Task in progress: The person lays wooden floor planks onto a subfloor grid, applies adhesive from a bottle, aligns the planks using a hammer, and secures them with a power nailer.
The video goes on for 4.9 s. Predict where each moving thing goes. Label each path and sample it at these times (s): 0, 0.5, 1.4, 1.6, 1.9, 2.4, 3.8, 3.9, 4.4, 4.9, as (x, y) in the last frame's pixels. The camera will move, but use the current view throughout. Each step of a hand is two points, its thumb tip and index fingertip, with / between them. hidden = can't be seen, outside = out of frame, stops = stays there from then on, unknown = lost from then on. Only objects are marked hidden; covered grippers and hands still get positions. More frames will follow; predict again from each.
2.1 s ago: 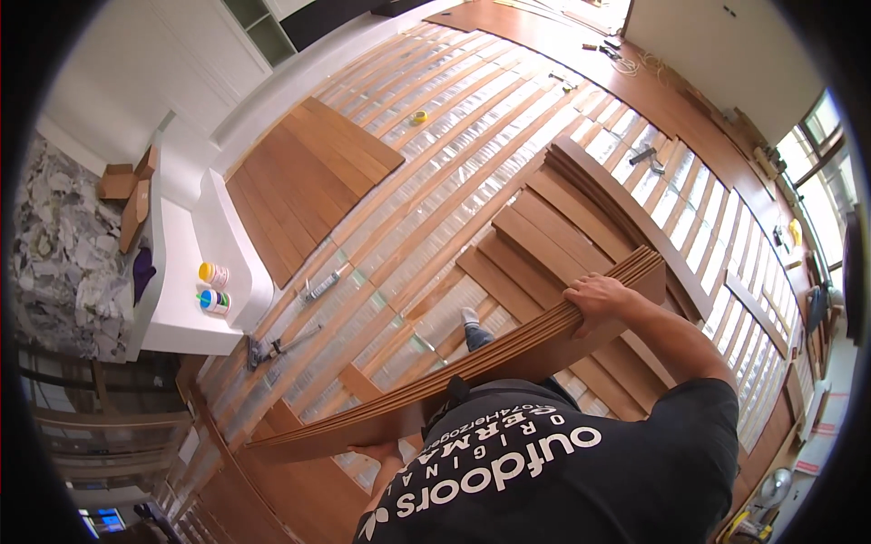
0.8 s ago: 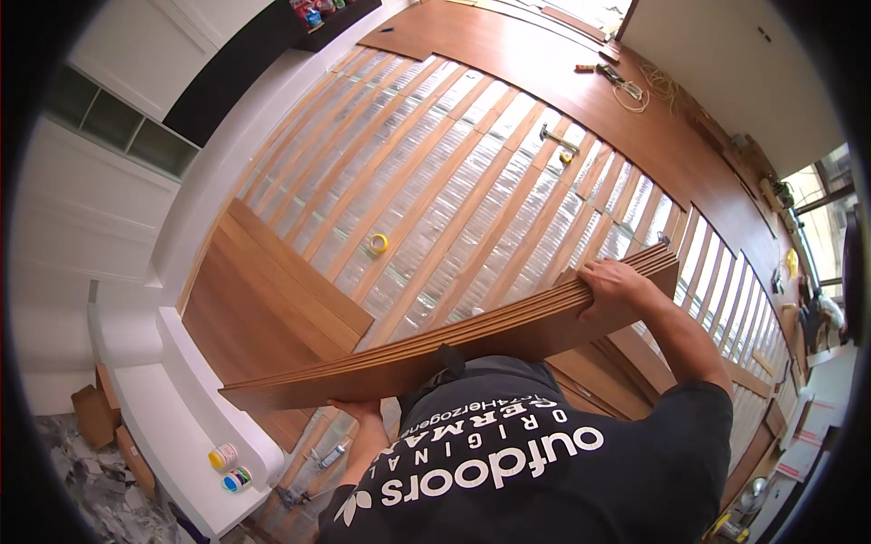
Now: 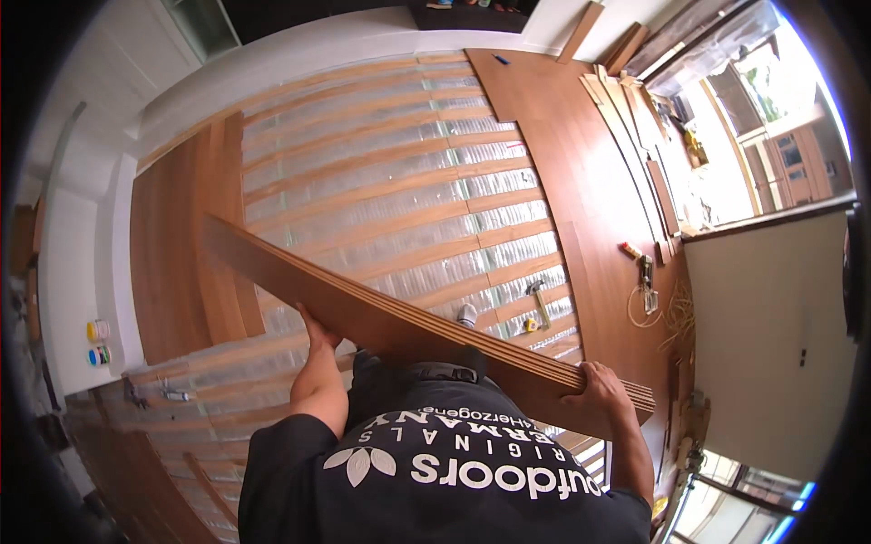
stack of wooden floor planks: (415, 333) (450, 270) (485, 213) (482, 202) (462, 199) (448, 229) stops
left hand: (293, 305)/(324, 293) (372, 297)/(390, 275) (470, 283)/(463, 269) (484, 281)/(478, 271) (478, 282)/(471, 275) (487, 254)/(494, 259) (643, 154)/(642, 157) (653, 147)/(650, 151) (654, 154)/(652, 156) (657, 141)/(652, 144)
right hand: (564, 401)/(580, 369) (633, 245)/(627, 218) (521, 91)/(508, 88) (486, 102)/(474, 99) (454, 133)/(443, 131) (446, 155)/(435, 149) (573, 96)/(569, 97) (578, 103)/(574, 105) (580, 90)/(577, 89) (603, 95)/(599, 96)

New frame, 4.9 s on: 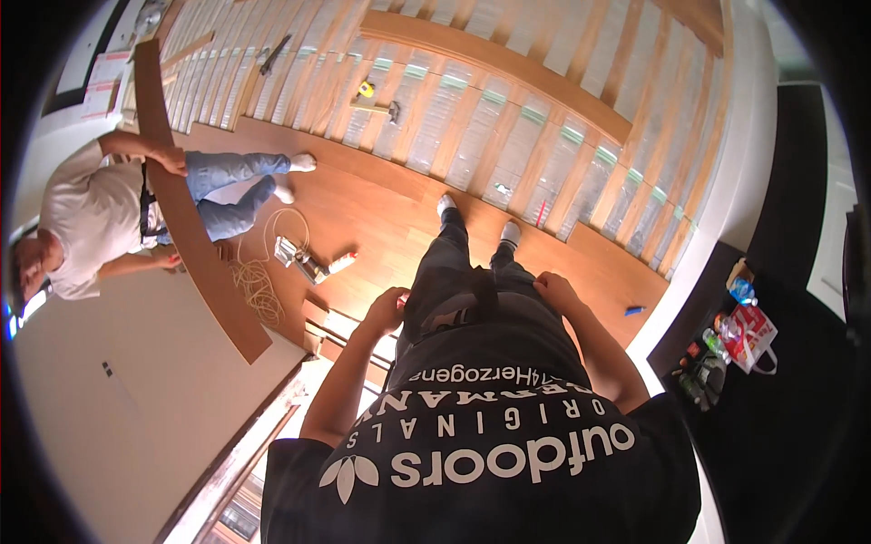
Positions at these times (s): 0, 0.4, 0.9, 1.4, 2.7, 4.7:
left hand: (408, 308)/(412, 295) (416, 305)/(418, 296) (414, 290)/(416, 285) (401, 292)/(406, 296) (439, 142)/(439, 141) (481, 161)/(482, 162)
right hand: (534, 284)/(537, 284) (542, 265)/(545, 261) (537, 269)/(538, 265) (539, 280)/(540, 293) (445, 322)/(445, 330) (481, 305)/(478, 311)

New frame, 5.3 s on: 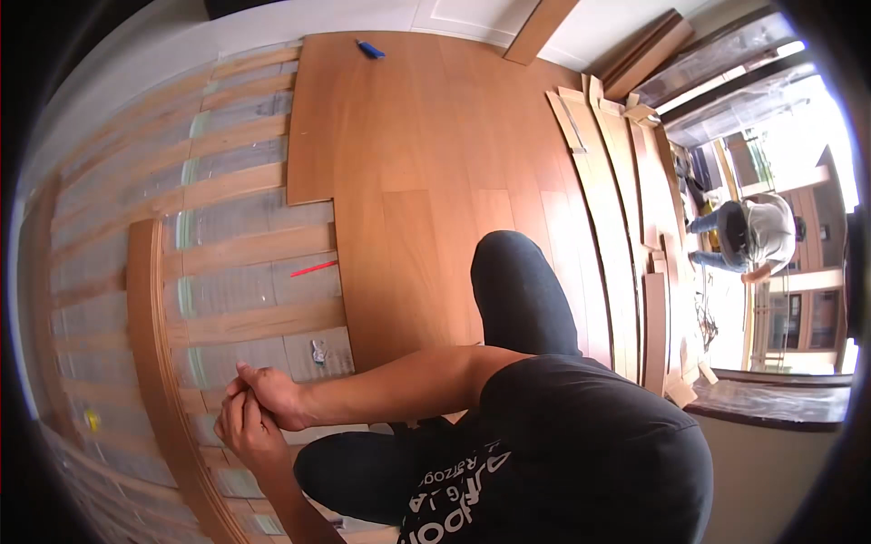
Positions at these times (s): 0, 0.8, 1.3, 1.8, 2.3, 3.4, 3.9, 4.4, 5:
single wooden floor plank: hidden hidden hidden hidden hidden hidden (190, 486) (246, 521) outside
left hand: (258, 404)/(249, 387) (325, 400)/(302, 373) (320, 468)/(316, 463) (390, 507)/(385, 504) (255, 468)/(253, 478) (247, 455)/(243, 469) (248, 456)/(246, 471) (243, 450)/(241, 464) (335, 522)/(324, 515)
right hand: (240, 363)/(231, 394) (681, 128)/(688, 126) (475, 235)/(466, 218) (434, 262)/(424, 252) (255, 367)/(226, 371) (275, 216)/(260, 197) (168, 375)/(144, 394) (264, 409)/(220, 410) (342, 397)/(301, 408)

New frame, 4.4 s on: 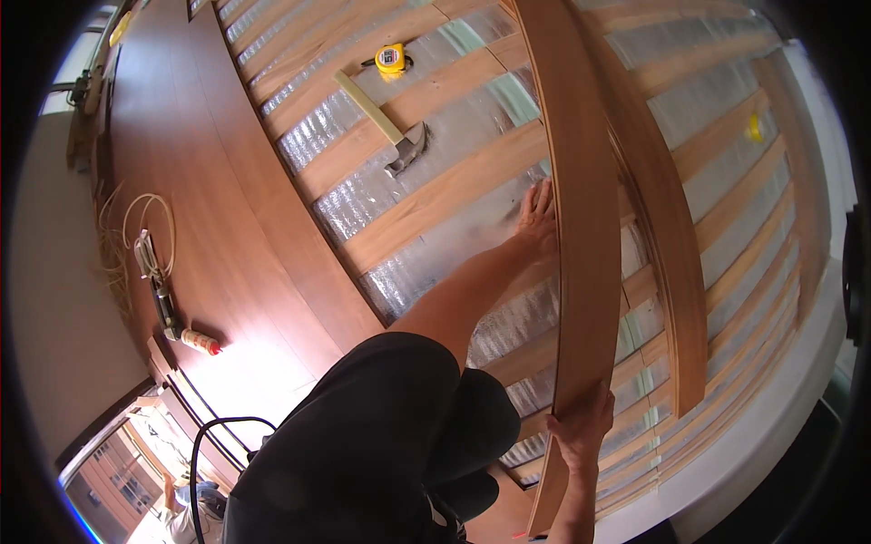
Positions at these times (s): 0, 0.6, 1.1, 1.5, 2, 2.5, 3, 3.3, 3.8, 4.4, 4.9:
single wooden floor plank: (588, 231) (382, 293) (423, 341) (460, 344) (456, 403) (384, 354) (384, 354) (384, 354) (384, 354) (450, 352) (452, 337)
white glue bottle with red nozzle: (200, 341) (200, 341) (200, 341) (200, 341) (200, 341) (200, 341) (200, 341) (194, 348) (412, 420) (477, 541) (479, 528)
left hand: (572, 240)/(573, 204) (412, 259)/(433, 241) (345, 224)/(356, 214) (356, 199)/(365, 197) (282, 262)/(293, 254) (276, 405)/(268, 385) (221, 328)/(229, 333) (208, 299)/(223, 299) (374, 354)/(389, 339) (418, 345)/(444, 325) (418, 338)/(459, 321)
right hand: (548, 415)/(605, 382) (465, 453)/(505, 440) (447, 412)/(480, 369) (453, 411)/(487, 374) (448, 415)/(467, 404) (429, 381)/(432, 373) (437, 383)/(443, 375) (422, 406)/(430, 396) (388, 399)/(407, 375) (492, 524)/(495, 503) (499, 519)/(497, 498)

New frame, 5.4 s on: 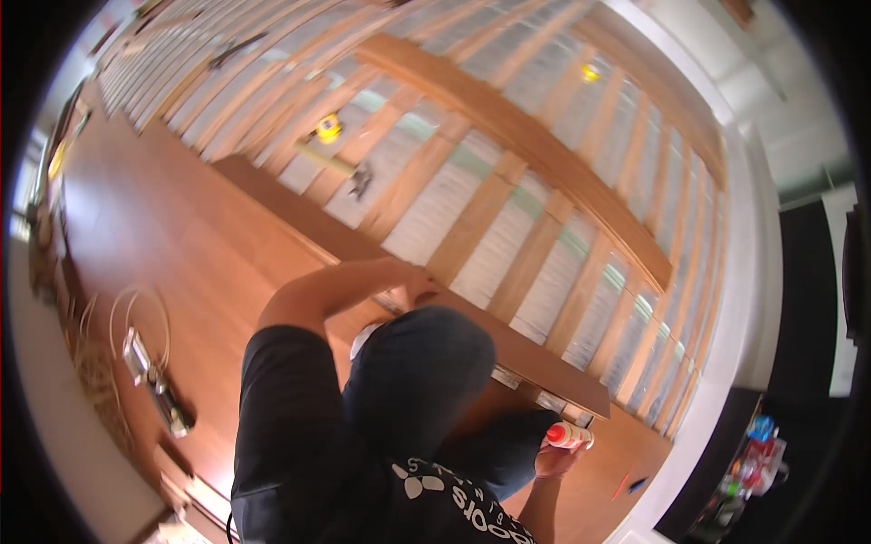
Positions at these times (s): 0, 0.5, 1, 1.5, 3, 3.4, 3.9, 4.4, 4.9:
single wooden floor plank: (415, 286) (377, 237) (341, 212) (334, 199) (374, 235) (385, 248) (401, 254) (401, 255) (424, 269)
white glue bottle with red nozzle: (570, 437) (595, 308) (329, 110) (241, 99) (386, 201) (404, 222) (485, 245) (433, 225) (541, 296)
left hand: (405, 316)/(426, 289) (428, 264)/(425, 253) (397, 241)/(388, 224) (395, 236)/(389, 223) (428, 254)/(433, 235) (454, 278)/(460, 260) (400, 249)/(405, 240) (387, 240)/(388, 230) (404, 256)/(405, 245)
right hand: (583, 432)/(570, 419) (603, 309)/(586, 290) (307, 109)/(308, 106) (223, 108)/(233, 96) (379, 207)/(393, 196) (400, 231)/(413, 221) (496, 238)/(483, 232) (425, 228)/(441, 217) (528, 296)/(540, 288)

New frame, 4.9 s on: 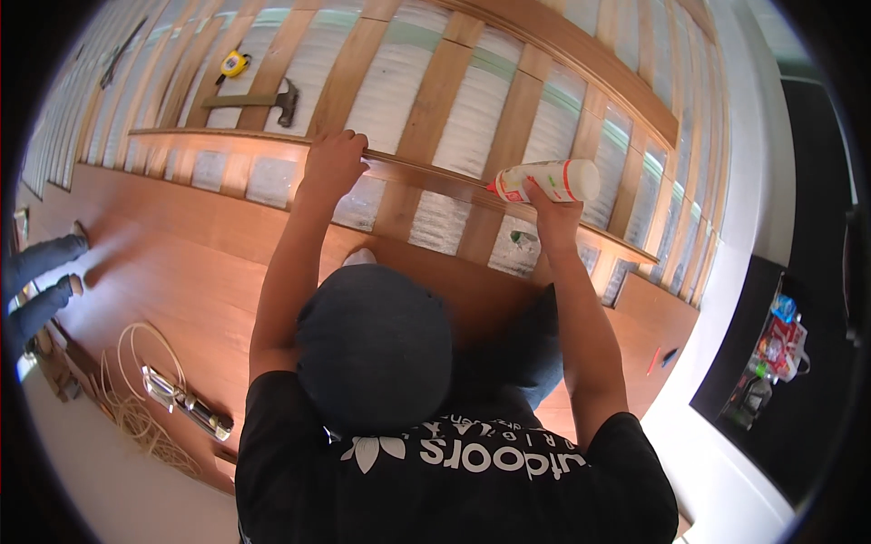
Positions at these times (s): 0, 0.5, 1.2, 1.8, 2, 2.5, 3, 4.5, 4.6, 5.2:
single wooden floor plank: (395, 174) (462, 192) (494, 243) (467, 266) (451, 253) (484, 282) (478, 277) (527, 252) (527, 246) (481, 215)
white glue bottle with red nozzle: (546, 182) (660, 255) (719, 390) (673, 421) (670, 416) (661, 406) (646, 393) (596, 392) stops
left hand: (367, 166)/(363, 153) (467, 193)/(472, 186) (413, 238)/(425, 221) (391, 272)/(393, 250) (371, 267)/(374, 246) (426, 306)/(426, 287) (421, 290)/(422, 274) (430, 252)/(449, 233) (427, 247)/(445, 224) (374, 150)/(354, 157)
right hand: (528, 182)/(542, 169) (647, 249)/(654, 247) (708, 375)/(714, 367) (673, 415)/(672, 402) (666, 416)/(665, 401) (662, 402)/(656, 388) (648, 389)/(643, 378) (584, 277)/(569, 268) (585, 275)/(570, 266) (531, 266)/(526, 265)

